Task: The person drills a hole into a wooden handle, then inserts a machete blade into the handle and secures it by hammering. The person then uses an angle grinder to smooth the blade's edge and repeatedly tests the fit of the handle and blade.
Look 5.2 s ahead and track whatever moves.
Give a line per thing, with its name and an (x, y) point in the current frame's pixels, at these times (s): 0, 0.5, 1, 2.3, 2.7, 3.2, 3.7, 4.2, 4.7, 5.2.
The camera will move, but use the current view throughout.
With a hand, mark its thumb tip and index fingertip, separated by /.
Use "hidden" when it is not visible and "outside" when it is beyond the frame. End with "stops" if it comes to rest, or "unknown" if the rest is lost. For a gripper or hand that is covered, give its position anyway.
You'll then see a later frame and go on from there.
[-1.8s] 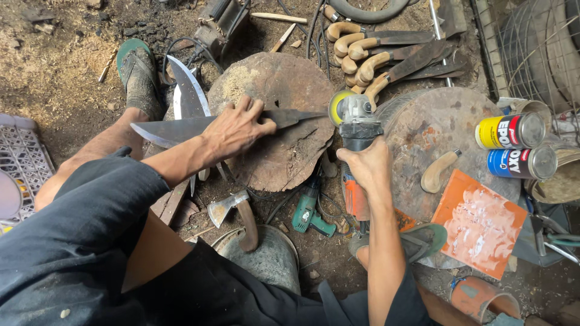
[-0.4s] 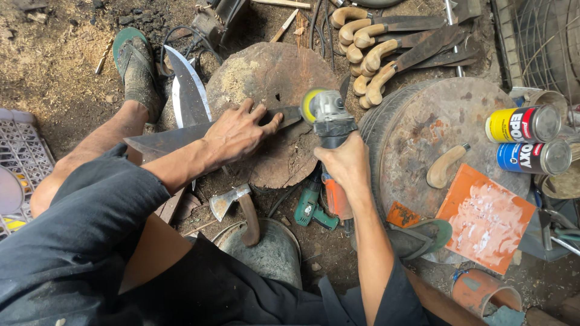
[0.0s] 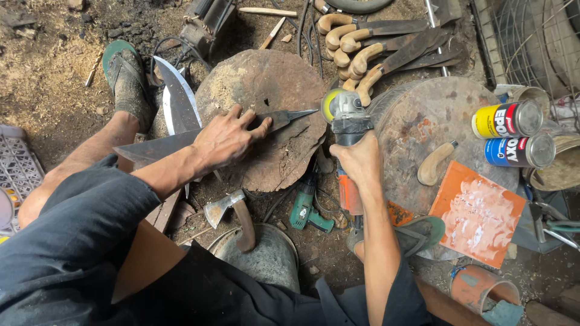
long dark machete blade: (207, 139) (204, 138) (206, 136) (214, 131) (208, 132) (207, 129) (231, 112) stops
orange and black angle grinder: (350, 145) (347, 145) (336, 143) (345, 141) (334, 141) (330, 139) (368, 142) (365, 148) (364, 149) (360, 147)
left hand: (243, 136)/(271, 117) (245, 133)/(270, 116) (250, 134)/(274, 115) (253, 117)/(252, 115) (250, 115)/(255, 111) (252, 118)/(256, 114) (266, 106)/(272, 102) (268, 97)/(279, 98) (273, 97)/(279, 100) (265, 104)/(276, 99)
right hand: (335, 149)/(349, 136) (332, 148)/(349, 140) (322, 149)/(339, 137) (331, 145)/(349, 135) (319, 147)/(339, 136) (318, 146)/(332, 137) (351, 141)/(359, 136) (348, 149)/(354, 139) (348, 148)/(355, 138) (344, 149)/(353, 142)

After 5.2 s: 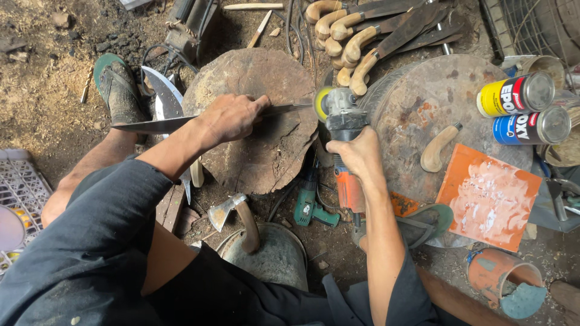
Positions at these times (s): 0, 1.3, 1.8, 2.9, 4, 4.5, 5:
long dark machete blade: (210, 118) (209, 117) (206, 111) (205, 100) (230, 107) stops
orange and black angle grinder: (347, 143) (355, 143) (352, 142) (357, 142) (381, 149) (416, 149) (400, 137)
left hand: (246, 109)/(257, 103) (251, 107)/(268, 96) (251, 97)/(264, 98) (249, 100)/(266, 108) (345, 202)/(345, 163) (393, 200)/(387, 161) (340, 224)/(336, 199)
right hand: (330, 147)/(339, 139) (337, 145)/(343, 134) (336, 146)/(341, 136) (340, 142)/(346, 131) (388, 129)/(373, 125) (427, 144)/(403, 135) (385, 137)/(391, 133)

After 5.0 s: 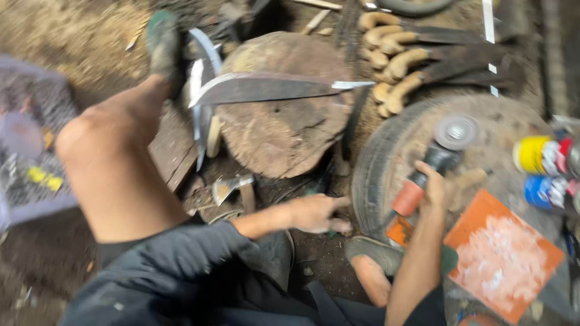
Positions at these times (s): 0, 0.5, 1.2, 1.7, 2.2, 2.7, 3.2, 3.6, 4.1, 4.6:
long dark machete blade: (276, 88) (276, 88) (276, 88) (276, 88) (276, 88) (302, 110) (299, 132) (391, 33) (416, 236) (420, 244)
orange and black angle grinder: (432, 168) (430, 170) (424, 178) stops
wooden handle with metal ferrule: (341, 161) (341, 161) (341, 161) (352, 153) (260, 58) (243, 57) (253, 71) (267, 81) (276, 114) (281, 116)
left hand: (348, 230)/(350, 206) (227, 148)/(226, 145) (221, 137)/(209, 124) (263, 207)/(239, 211) (248, 41)/(263, 28) (206, 48)/(226, 29) (219, 63)/(231, 49) (253, 104)/(261, 54) (263, 142)/(276, 112) (260, 142)/(281, 115)
right hand: (417, 164)/(424, 162) (421, 165)/(463, 171) (363, 158)/(369, 150) (340, 162)/(345, 159) (297, 92)/(309, 64) (310, 126)/(328, 104) (294, 152)/(306, 147) (341, 123)/(335, 131) (353, 175)/(423, 138) (364, 184)/(408, 155)

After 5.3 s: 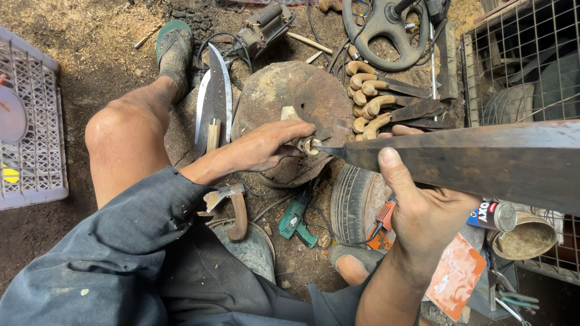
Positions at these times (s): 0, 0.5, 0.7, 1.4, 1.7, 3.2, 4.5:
long dark machete blade: (471, 163) (444, 79) (447, 69) (418, 48) (386, 34) (329, 12) (373, 36)
wooden handle with metal ferrule: (301, 136) (297, 139) (298, 139) (308, 129) (302, 131) (289, 141) (297, 140)
left hand: (291, 154)/(313, 128) (291, 153)/(312, 136) (307, 158)/(312, 130) (322, 146)/(316, 131) (314, 143)/(308, 117) (341, 27)/outside (359, 78)/(360, 30)
right hand: (387, 151)/(409, 136) (336, 127)/(340, 124) (338, 123)/(343, 118) (336, 103)/(354, 114) (324, 110)/(332, 104) (271, 132)/(280, 143) (282, 128)/(281, 134)

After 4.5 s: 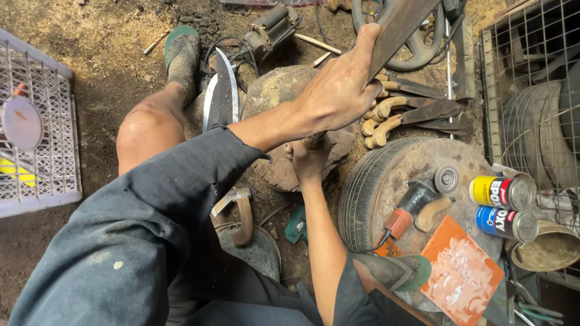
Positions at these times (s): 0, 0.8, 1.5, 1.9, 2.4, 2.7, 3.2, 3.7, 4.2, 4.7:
long dark machete blade: (385, 41) (383, 24) (396, 33) (432, 59) (387, 20) (388, 28) (380, 40) (313, 57) (311, 55) (327, 30)
wooden handle with metal ferrule: (309, 146) (314, 143) (315, 138) (366, 103) (313, 137) (313, 136) (316, 130) (320, 146) (320, 149) (302, 159)
left hand: (372, 83)/(372, 34) (364, 79)/(360, 10) (378, 79)/(380, 29) (421, 37)/outside (369, 83)/(363, 17) (367, 84)/(369, 23) (389, 54)/(377, 31) (313, 54)/(324, 66) (306, 56)/(319, 66) (348, 33)/(330, 29)
right hand: (294, 133)/(293, 140) (303, 131)/(306, 132) (299, 130)/(301, 138) (350, 99)/(353, 109) (300, 128)/(304, 129) (298, 126)/(303, 132) (301, 123)/(305, 131) (352, 126)/(312, 117) (347, 131)/(311, 121) (281, 154)/(291, 149)

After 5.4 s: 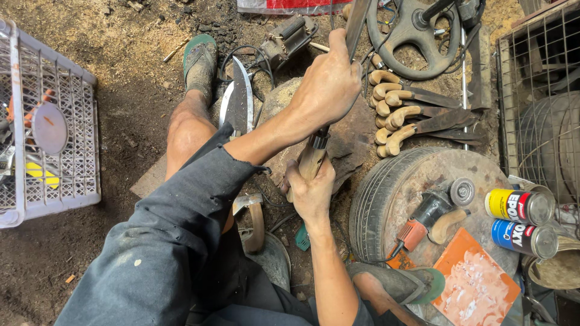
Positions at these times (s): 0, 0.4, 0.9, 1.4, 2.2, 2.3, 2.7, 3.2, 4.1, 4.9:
long dark machete blade: (353, 32) (389, 48) (382, 37) (478, 3) (377, 32) (365, 27) (335, 12) (302, 27) (322, 32) (357, 16)
wooden handle with metal ferrule: (308, 165) (313, 168) (316, 158) (317, 147) (318, 132) (316, 144) (309, 168) (317, 169) (291, 185) (290, 172)
left hand: (355, 63)/(342, 41) (376, 94)/(370, 54) (366, 89)/(364, 52) (411, 59)/(435, 8) (365, 58)/(367, 50) (358, 53)/(357, 47) (334, 32)/(324, 24) (293, 21)/(311, 46) (310, 8)/(325, 60) (334, 8)/(347, 66)
right hand: (290, 164)/(300, 159) (299, 154)/(300, 159) (302, 145)/(303, 155) (349, 108)/(350, 96) (302, 129)/(308, 133) (302, 138)/(308, 139) (312, 140)/(308, 131) (324, 135)/(296, 148) (272, 156)/(282, 153) (275, 153)/(286, 150)

